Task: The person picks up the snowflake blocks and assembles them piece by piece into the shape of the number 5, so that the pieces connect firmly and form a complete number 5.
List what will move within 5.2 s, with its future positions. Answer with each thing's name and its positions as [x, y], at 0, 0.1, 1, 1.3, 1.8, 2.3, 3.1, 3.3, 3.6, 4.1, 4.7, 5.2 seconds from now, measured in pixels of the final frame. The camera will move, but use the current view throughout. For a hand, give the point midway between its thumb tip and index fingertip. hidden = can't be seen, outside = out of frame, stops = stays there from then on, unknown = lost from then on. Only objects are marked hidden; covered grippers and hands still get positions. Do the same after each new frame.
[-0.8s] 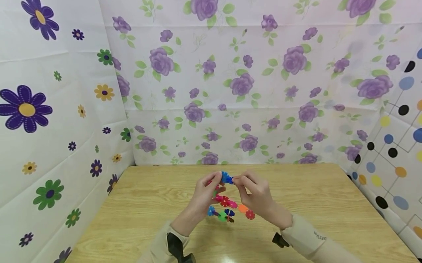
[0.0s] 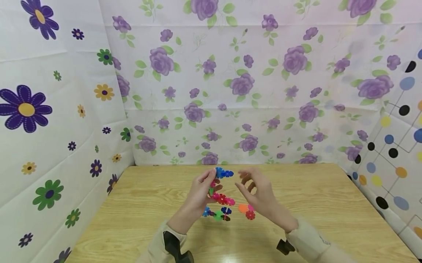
orange snowflake block: [243, 208] [243, 208] [243, 208] [243, 208] [243, 208] [243, 208] [243, 208] [243, 208] [243, 208] [242, 195] [240, 181] [240, 175]
dark blue snowflake block: [229, 174] [227, 172] [224, 165] [219, 168] [221, 171] [222, 168] [222, 169] [222, 168] [222, 169] [223, 170] [225, 173] [228, 175]
right hand: [231, 178] [230, 188] [226, 201] [227, 201] [224, 202] [223, 201] [241, 204] [239, 206] [239, 206] [237, 192] [238, 178] [239, 174]

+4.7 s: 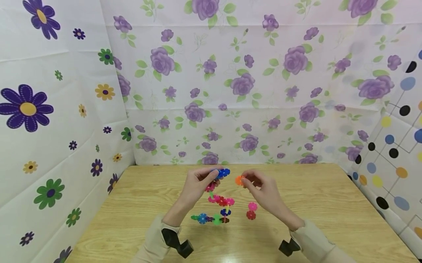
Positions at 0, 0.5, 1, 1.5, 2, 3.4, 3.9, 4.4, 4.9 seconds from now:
orange snowflake block: [240, 180] [240, 175] [239, 177] [238, 180] [237, 178] [230, 167] stops
pink snowflake block: [253, 207] [253, 207] [253, 207] [253, 207] [253, 207] [253, 207] [252, 206] [253, 205] [246, 191]
left hand: [218, 170] [219, 172] [220, 177] [220, 178] [220, 177] [222, 168] stops
right hand: [238, 177] [239, 173] [237, 175] [235, 178] [235, 176] [251, 200] [248, 204] [250, 199] [242, 188]

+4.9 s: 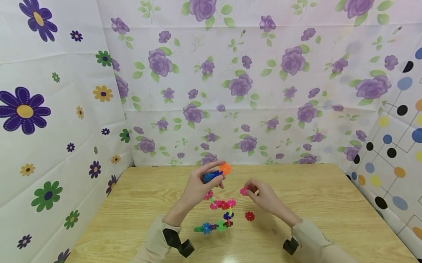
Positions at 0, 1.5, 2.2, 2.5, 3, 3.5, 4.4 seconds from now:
multicolored snowflake block chain: [224, 205] [226, 212] [230, 216] [230, 218] [226, 218] [226, 217] [225, 214]
orange snowflake block: [226, 169] [232, 176] [232, 176] [232, 177] stops
pink snowflake block: [244, 191] [239, 180] [237, 179] [237, 180] [239, 186] stops
dark blue snowflake block: [218, 175] [223, 180] [222, 182] stops
left hand: [221, 169] [227, 175] [226, 175] [227, 176] stops
right hand: [241, 189] [237, 181] [237, 183] [236, 184] [234, 184] [237, 185] [244, 211]

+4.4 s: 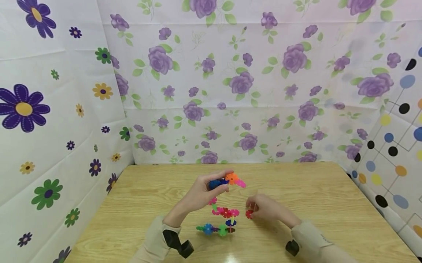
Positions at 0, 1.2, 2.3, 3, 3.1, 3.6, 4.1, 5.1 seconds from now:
multicolored snowflake block chain: [226, 213] [225, 203] [223, 203] [223, 206] [223, 206] [226, 207] stops
orange snowflake block: [231, 178] [229, 174] [222, 172] [223, 174] [223, 174] [223, 176] [224, 177] [228, 179]
pink snowflake block: [241, 183] [238, 177] [229, 174] [231, 177] [231, 178] [231, 180] [232, 181] [235, 181]
red snowflake block: [250, 214] [247, 205] [241, 185] [240, 182] [240, 183] [238, 186] [240, 186] [244, 185]
left hand: [228, 177] [226, 174] [217, 168] [218, 171] [218, 171] [218, 174] [219, 175] [224, 176]
right hand: [245, 210] [242, 200] [240, 182] [240, 180] [239, 181] [238, 185] [239, 185] [242, 183]

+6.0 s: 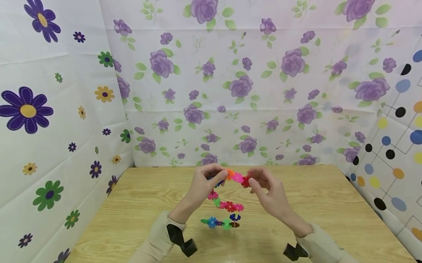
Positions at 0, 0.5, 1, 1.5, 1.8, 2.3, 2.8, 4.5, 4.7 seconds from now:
multicolored snowflake block chain: [230, 207] [230, 208] [232, 207] [233, 212] [234, 213] [232, 209] [229, 209] [234, 197] [234, 195]
orange snowflake block: [229, 175] [228, 174] [228, 176] [228, 179] [229, 181] [230, 179] [232, 178] [234, 165] [236, 163]
red snowflake block: [246, 182] [246, 182] [245, 183] [245, 186] [245, 187] [246, 187] [247, 186] [251, 168] [253, 166]
left hand: [225, 173] [224, 172] [223, 174] [224, 177] [225, 178] [226, 177] [228, 176] [234, 230] [234, 214]
right hand: [246, 176] [242, 184] [240, 185] [239, 186] [240, 188] [241, 187] [241, 176] [231, 165] [233, 161]

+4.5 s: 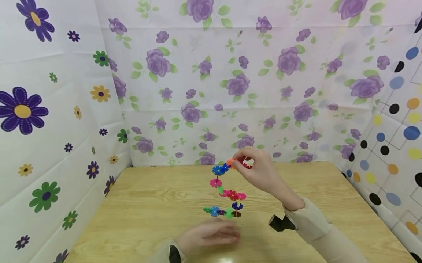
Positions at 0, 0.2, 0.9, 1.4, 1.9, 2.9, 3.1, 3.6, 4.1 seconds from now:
multicolored snowflake block chain: [232, 195] [232, 193] [233, 193] [229, 200] [223, 208] stops
orange snowflake block: [231, 164] [233, 161] [250, 163] [259, 189] [254, 213] [239, 240] [237, 240] [234, 240] [234, 238]
pink snowflake block: hidden hidden hidden [261, 195] [253, 221] [232, 241] [230, 240] [227, 240] [227, 237]
red snowflake block: [248, 166] [250, 164] [260, 176] [261, 202] [252, 227] [226, 243] [223, 242] [220, 240] [220, 238]
dark blue snowflake block: [224, 168] [226, 165] [242, 163] [253, 185] [250, 208] hidden hidden hidden hidden
left hand: [233, 228] [232, 212] [214, 207] [204, 206] [199, 198] [211, 185] stops
right hand: [229, 163] [231, 160] [246, 159] [256, 185] [252, 211] [240, 236] [237, 238] stops

